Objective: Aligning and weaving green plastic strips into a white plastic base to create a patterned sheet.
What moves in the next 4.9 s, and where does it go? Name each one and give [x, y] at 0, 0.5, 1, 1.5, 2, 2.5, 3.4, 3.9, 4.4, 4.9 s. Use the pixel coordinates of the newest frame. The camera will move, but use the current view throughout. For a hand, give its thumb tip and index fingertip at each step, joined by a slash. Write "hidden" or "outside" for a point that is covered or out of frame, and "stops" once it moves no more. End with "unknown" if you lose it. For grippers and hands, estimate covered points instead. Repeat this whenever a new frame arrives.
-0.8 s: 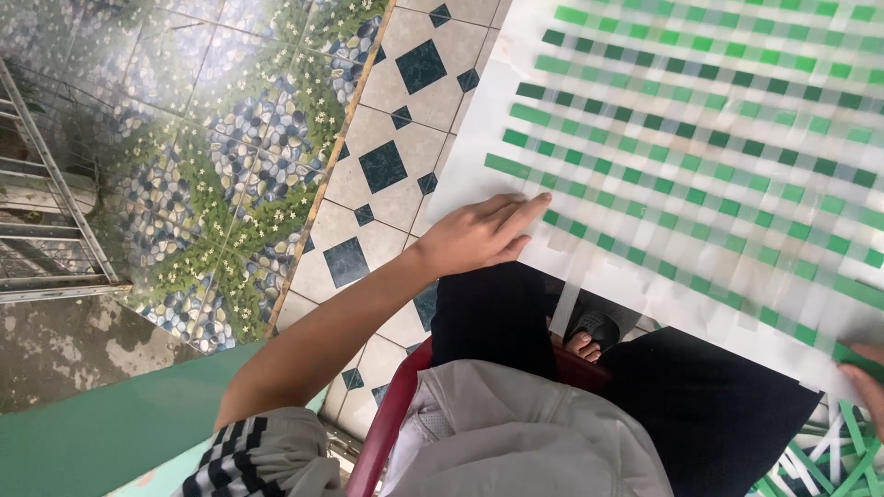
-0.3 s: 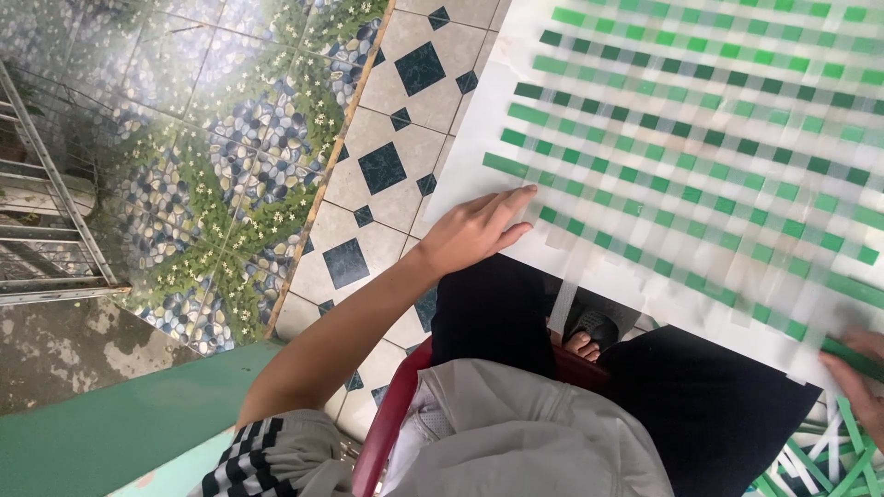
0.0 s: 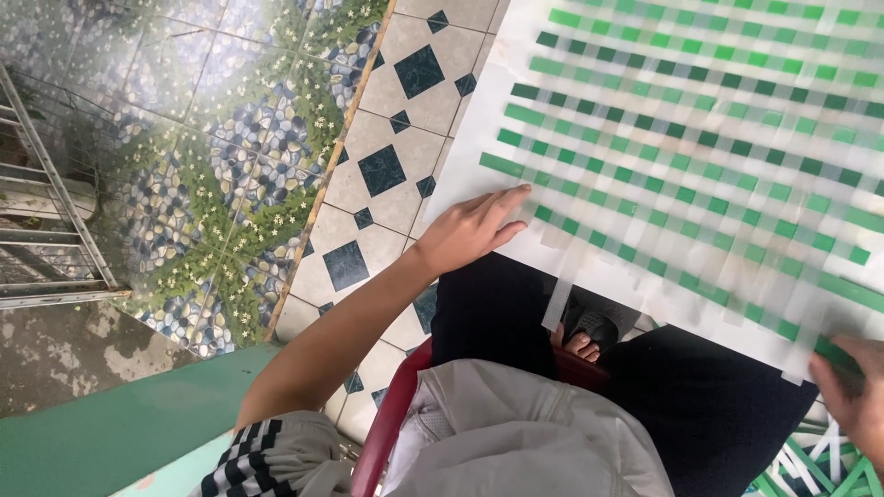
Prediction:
green plastic strip: [698, 284] [700, 280] [704, 279] [704, 283] [698, 286] [692, 277] [701, 272] [692, 264] stops
left hand: [525, 226]/[525, 189] [522, 233]/[519, 190] [497, 255]/[512, 179] [504, 241]/[518, 189] [508, 237]/[523, 200] [502, 270]/[527, 200] [535, 222]/[542, 198] [494, 205]/[534, 195] [509, 220]/[541, 191] [517, 203]/[541, 186]
right hand: [815, 363]/[834, 346] [804, 349]/[829, 334] [825, 347]/[830, 331] [829, 351]/[831, 334] [826, 355]/[831, 340] [833, 348]/[858, 332] [842, 321]/[873, 247] unknown

